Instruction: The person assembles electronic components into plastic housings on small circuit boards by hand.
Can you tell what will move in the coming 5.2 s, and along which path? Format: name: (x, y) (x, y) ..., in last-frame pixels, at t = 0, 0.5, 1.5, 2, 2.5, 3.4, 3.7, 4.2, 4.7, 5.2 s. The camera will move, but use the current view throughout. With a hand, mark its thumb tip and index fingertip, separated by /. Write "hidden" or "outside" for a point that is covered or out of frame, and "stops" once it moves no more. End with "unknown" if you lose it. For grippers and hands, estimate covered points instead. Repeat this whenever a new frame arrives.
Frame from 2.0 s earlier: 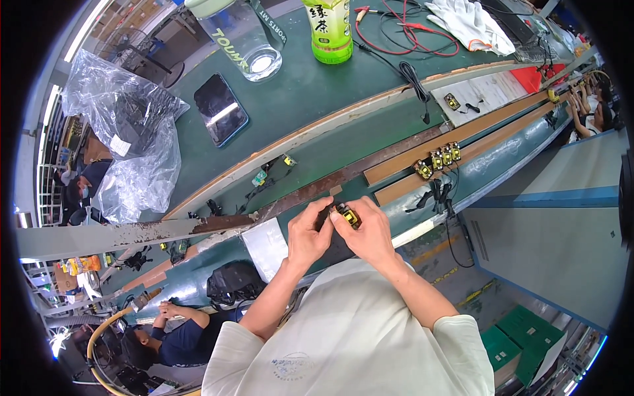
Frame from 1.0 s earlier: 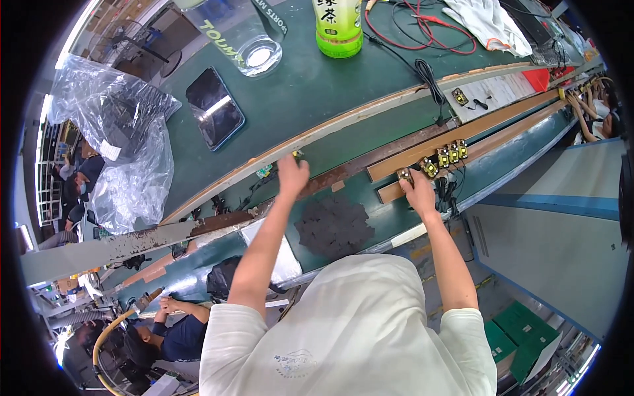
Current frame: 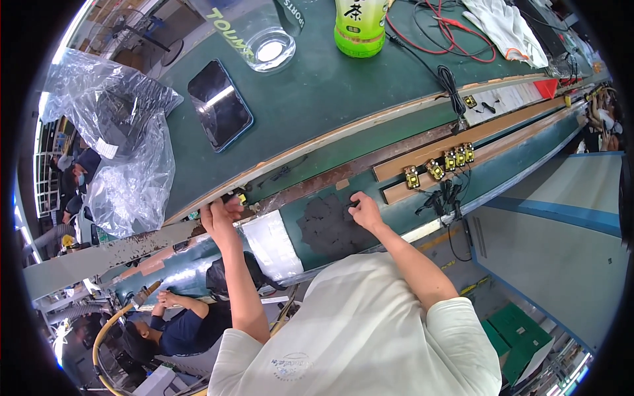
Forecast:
black adapter housing with circuit board and cable: (412, 177) (412, 177) (412, 177) (412, 177) (412, 177) (412, 177) (412, 177) (434, 164) stops
black adapter housing with circuit board and cable: (234, 198) (301, 196) (363, 214) (355, 222) (359, 221) (367, 219) (390, 204) (419, 171) stops
black adapter housing with circuit board and cable: hidden hidden (267, 188) (267, 188) (267, 188) (267, 188) (267, 188) (276, 194) (285, 198) (292, 203)
left hand: (219, 199)/(221, 191) (301, 215)/(294, 182) (351, 218)/(351, 202) (340, 212)/(339, 201) (341, 221)/(338, 199) (365, 218)/(361, 204) (369, 210)/(368, 199) (280, 165)/(279, 153) (260, 169)/(253, 165) (298, 210)/(292, 192)
right hand: (350, 209)/(353, 204) (359, 204)/(361, 206) (377, 208)/(384, 191) (354, 228)/(359, 216) (350, 222)/(358, 208) (366, 232)/(376, 206) (386, 209)/(390, 194) (419, 181)/(425, 178) (352, 216)/(351, 209) (345, 210)/(348, 209)

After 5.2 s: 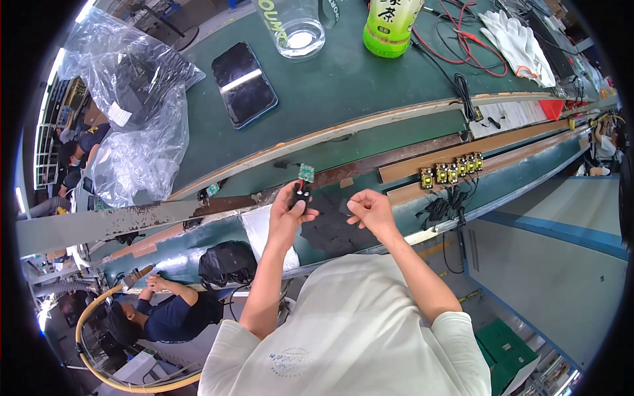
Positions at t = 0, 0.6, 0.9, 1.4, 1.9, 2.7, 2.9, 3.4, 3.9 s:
black adapter housing with circuit board and cable: (441, 173) (441, 173) (441, 173) (441, 173) (441, 173) (441, 173) (441, 173) (457, 169) (521, 147)
black adapter housing with circuit board and cable: (427, 178) (427, 178) (427, 178) (427, 178) (427, 178) (427, 178) (432, 176) (445, 169) (516, 148)
black adapter housing with circuit board and cable: (302, 190) (378, 226) (366, 232) (380, 228) (383, 224) (427, 181) (425, 181) (436, 170) (507, 151)
black adapter housing with circuit board and cable: (452, 172) (452, 172) (452, 172) (452, 172) (452, 172) (452, 172) (452, 172) (468, 166) (529, 146)
black adapter housing with circuit board and cable: (462, 166) (462, 166) (462, 166) (462, 166) (462, 166) (462, 166) (462, 166) (474, 162) (533, 143)
black adapter housing with circuit board and cable: (470, 163) (470, 163) (470, 163) (470, 163) (470, 163) (470, 163) (470, 163) (480, 160) (537, 142)
black adapter housing with circuit board and cable: (477, 160) (477, 160) (477, 160) (477, 160) (477, 160) (477, 160) (477, 160) (487, 157) (541, 140)
left hand: (303, 202)/(298, 184) (359, 214)/(361, 201) (344, 209)/(345, 199) (347, 211)/(348, 197) (366, 214)/(366, 203) (361, 220)/(364, 215) (361, 190)/(363, 187) (365, 113)/(354, 105) (334, 126)/(327, 117)
right hand: (349, 206)/(351, 206) (386, 187)/(379, 185) (368, 208)/(355, 221) (355, 217)/(363, 210) (372, 229)/(376, 206) (410, 187)/(422, 177) (408, 192)/(421, 175) (419, 182)/(437, 163) (432, 157)/(434, 151)

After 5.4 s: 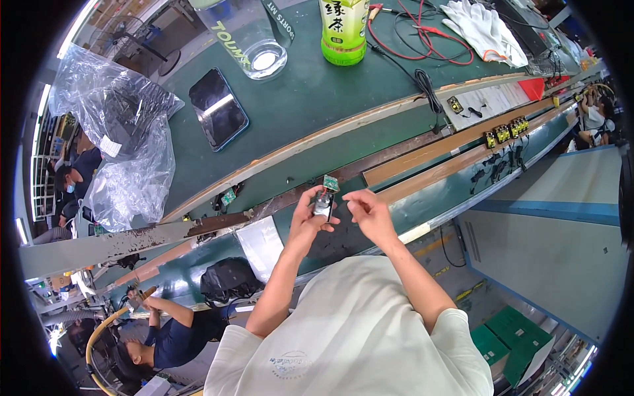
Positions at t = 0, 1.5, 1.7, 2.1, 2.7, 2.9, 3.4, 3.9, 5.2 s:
black adapter housing with circuit board and cable: (324, 201) (352, 217) (351, 216) (345, 212) (403, 180) (409, 171) (416, 173) stops
black adapter housing with circuit board and cable: (226, 198) (226, 198) (226, 198) (226, 198) (226, 198) (226, 198) (313, 177) (305, 193) (353, 216)
left hand: (325, 212)/(322, 188) (335, 213)/(334, 199) (333, 213)/(330, 197) (346, 218)/(340, 196) (315, 195)/(298, 185) (275, 172)/(256, 172) (319, 190)/(317, 185) (313, 209)/(308, 191) (337, 212)/(335, 200)
right hand: (349, 205)/(345, 198) (341, 215)/(349, 206) (339, 214)/(347, 207) (344, 220)/(353, 198) (399, 185)/(406, 174) (407, 177)/(412, 168) (347, 211)/(347, 202) (345, 205)/(342, 199) (342, 212)/(351, 207)

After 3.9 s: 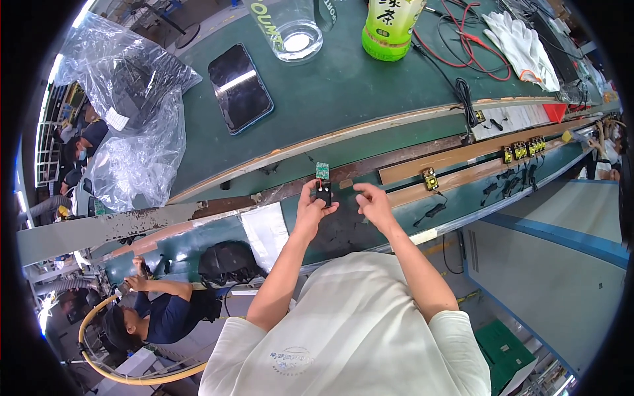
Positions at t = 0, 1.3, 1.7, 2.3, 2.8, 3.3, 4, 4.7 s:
black adapter housing with circuit board and cable: (323, 188) (374, 220) (370, 210) (413, 187) (419, 183) stops
black adapter housing with circuit board and cable: hidden (236, 180) (236, 180) (236, 180) (264, 185) (289, 189) (352, 213) (362, 224)
left hand: (324, 201)/(321, 182) (350, 208)/(349, 195) (365, 208)/(362, 195) (283, 175)/(263, 167) (253, 174)/(240, 167) (288, 200)/(287, 185) (347, 209)/(349, 191) (349, 214)/(351, 203)
right hand: (356, 200)/(354, 194) (355, 209)/(364, 206) (369, 219)/(375, 201) (410, 190)/(416, 184) (365, 213)/(366, 206) (364, 212)/(366, 206) (357, 184)/(357, 177) (363, 202)/(355, 212)

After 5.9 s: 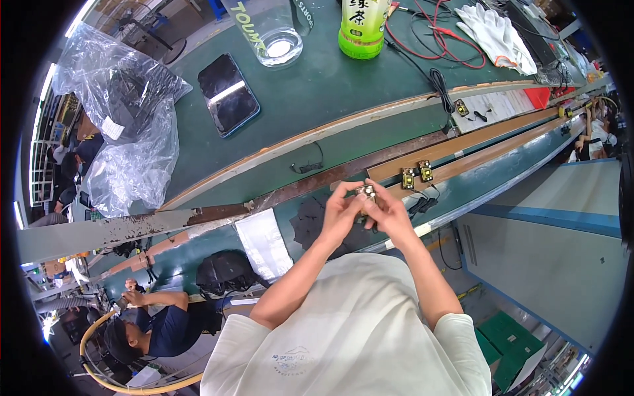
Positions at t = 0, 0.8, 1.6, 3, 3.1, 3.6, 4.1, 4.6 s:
black adapter housing with circuit board and cable: (407, 178) (413, 165) (421, 173) stops
black adapter housing with circuit board and cable: (366, 196) (401, 171) (409, 180) stops
black adapter housing with circuit board and cable: hidden hidden (291, 188) (352, 215) (351, 215) (355, 206) (372, 209) (385, 189)
left hand: (359, 197)/(358, 185) (266, 148)/(262, 140) (298, 195)/(291, 189) (344, 206)/(344, 198) (343, 205)/(343, 196) (341, 209)/(340, 193) (364, 209)/(365, 198) (308, 202)/(292, 184)
right hand: (365, 207)/(366, 187) (392, 184)/(398, 180) (351, 214)/(355, 213) (361, 205)/(352, 215) (359, 208)/(351, 217) (346, 207)/(352, 203) (368, 220)/(368, 204) (384, 194)/(392, 192)

